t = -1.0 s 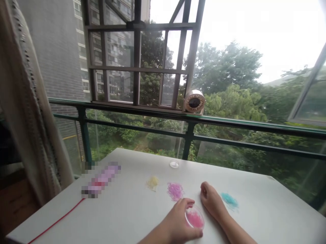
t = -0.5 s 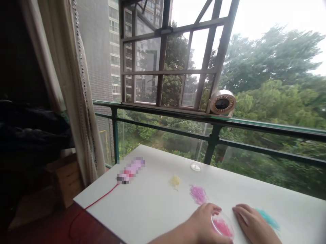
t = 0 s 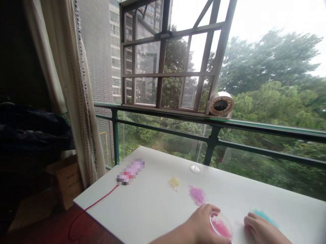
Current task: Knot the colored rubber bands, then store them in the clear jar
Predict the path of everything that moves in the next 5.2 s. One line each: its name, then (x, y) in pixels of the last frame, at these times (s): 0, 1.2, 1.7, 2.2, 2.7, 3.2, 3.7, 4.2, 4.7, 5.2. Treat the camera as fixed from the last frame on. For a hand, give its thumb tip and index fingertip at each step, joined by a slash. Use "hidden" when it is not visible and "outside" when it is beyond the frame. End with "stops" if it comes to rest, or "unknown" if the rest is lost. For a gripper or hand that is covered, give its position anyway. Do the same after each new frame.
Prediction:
clear round jar: (221, 228) (225, 225) (226, 226) (224, 219) stops
left hand: outside/(219, 211) (229, 241)/(219, 210) outside/(217, 206) (177, 184)/(174, 170) (171, 190)/(173, 170) (179, 190)/(182, 179) (179, 185)/(177, 185) (175, 186)/(174, 188) (221, 202)/(217, 208) (216, 216)/(210, 213)
right hand: (249, 227)/(251, 235) (272, 231)/(256, 216) (251, 228)/(238, 224) (238, 218)/(233, 220) outside outside (232, 228)/(229, 232) (239, 216)/(230, 212) (241, 231)/(235, 226) (238, 230)/(234, 228)

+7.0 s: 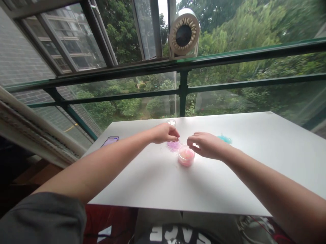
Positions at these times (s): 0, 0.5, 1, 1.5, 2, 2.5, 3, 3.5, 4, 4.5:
left hand: (175, 139)/(177, 137) (142, 153)/(141, 150) (149, 148)/(149, 149) (154, 148)/(160, 144) (160, 147)/(160, 148) (147, 147)/(147, 149) (144, 152)/(147, 153) (148, 148)/(148, 149) (186, 141)/(186, 142) (189, 144)/(188, 147)
right hand: (192, 146)/(190, 148) (182, 172)/(184, 174) (187, 161)/(187, 163) (182, 156)/(180, 159) (184, 157)/(182, 160) (166, 148)/(163, 149) (155, 149)/(155, 147) (159, 147)/(157, 148) (196, 141)/(193, 138) (228, 134)/(227, 127)

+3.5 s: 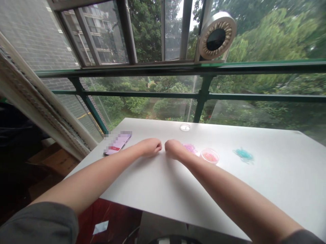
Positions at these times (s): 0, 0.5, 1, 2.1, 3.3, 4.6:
bunch of purple rubber bands: (190, 148) (190, 148) hidden (194, 153) (223, 145) (208, 147)
bunch of turquoise rubber bands: (243, 155) (243, 155) (243, 155) (228, 154) hidden (230, 145)
left hand: (161, 149)/(160, 151) (204, 148)/(203, 150) (206, 152)/(205, 155) (197, 163)/(199, 148) (217, 134)/(215, 141) (200, 141)/(202, 141)
right hand: (172, 151)/(169, 151) (215, 150)/(211, 147) (251, 148)/(248, 140) (219, 155)/(218, 156) (233, 144)/(244, 157) (230, 126)/(231, 142)

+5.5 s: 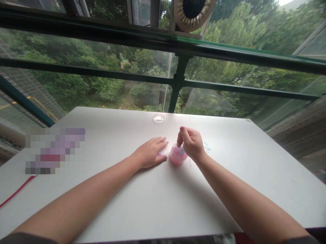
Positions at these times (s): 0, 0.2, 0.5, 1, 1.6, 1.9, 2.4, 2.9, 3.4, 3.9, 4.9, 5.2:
bunch of turquoise rubber bands: (182, 148) (182, 148) (185, 142) stops
left hand: (166, 158)/(169, 144) (168, 155)/(171, 150) (167, 152)/(168, 153) (162, 159)/(166, 144) (163, 152)/(168, 150) (161, 151)/(164, 152) (151, 152)/(154, 154) (152, 148)/(154, 151) (175, 140)/(180, 137) (140, 149)/(143, 144) (138, 158)/(139, 163) (132, 165)/(137, 167)
right hand: (181, 127)/(179, 142) (183, 123)/(178, 135) (183, 119)/(180, 126) (211, 113)/(207, 118) (186, 167)/(186, 138) (183, 147)/(178, 141) (194, 165)/(191, 161) (203, 166)/(200, 172) (195, 143)/(188, 144) (178, 135)/(174, 135) (210, 172)/(201, 143) (198, 154)/(193, 141)

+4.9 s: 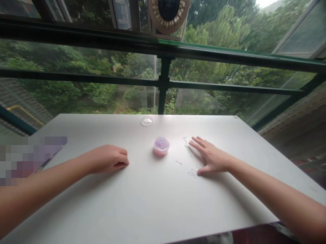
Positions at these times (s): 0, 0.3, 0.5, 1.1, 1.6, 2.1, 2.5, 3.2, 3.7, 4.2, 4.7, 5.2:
clear round jar: (161, 147) (161, 147) (161, 147) (161, 147) (161, 147) (161, 147) (161, 147) (161, 147) (162, 149) (167, 152) (171, 153) (171, 153)
bunch of purple rubber bands: (161, 144) (161, 144) (161, 144) (161, 144) (161, 144) (161, 144) (161, 144) (161, 144) (163, 145) (168, 148) (172, 150) (172, 150)
left hand: (123, 164)/(125, 169) (116, 173)/(122, 174) (117, 172)/(119, 176) (161, 142)/(161, 143) (159, 140)/(164, 134) (161, 144)/(164, 141) (163, 143)/(164, 140) (155, 135)/(160, 136) (162, 145)/(166, 143) (190, 157)/(189, 152) (145, 126)/(146, 122) (149, 132)/(145, 115)
right hand: (199, 172)/(190, 144) (187, 155)/(182, 142) (189, 156)/(184, 151) (188, 167)/(186, 169) (194, 174)/(193, 153) (194, 170)/(191, 176) (186, 154)/(184, 155) (161, 143)/(164, 145) (200, 161)/(191, 148) (199, 162)/(196, 167) (190, 160)/(189, 165) (189, 159)/(186, 162)

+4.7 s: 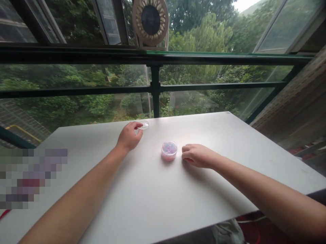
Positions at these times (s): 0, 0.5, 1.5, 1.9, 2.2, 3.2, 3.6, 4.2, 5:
clear round lid: (144, 126) (143, 126) (145, 129) (157, 127) (166, 132) (212, 140) (212, 140) (182, 142) (174, 138)
left hand: (141, 130)/(142, 126) (147, 135)/(141, 119) (146, 132)/(147, 130) (153, 124)/(153, 120) (159, 128)/(159, 125) (179, 146)/(181, 146) (184, 136)/(184, 136) (169, 149)/(171, 149) (155, 147)/(167, 135)
right hand: (187, 158)/(187, 162) (187, 156)/(185, 160) (175, 144)/(171, 146) (172, 136)/(169, 132) (167, 143)/(158, 124) (211, 136)/(210, 133) (214, 137)/(212, 133) (180, 153)/(180, 135) (174, 151)/(169, 132)

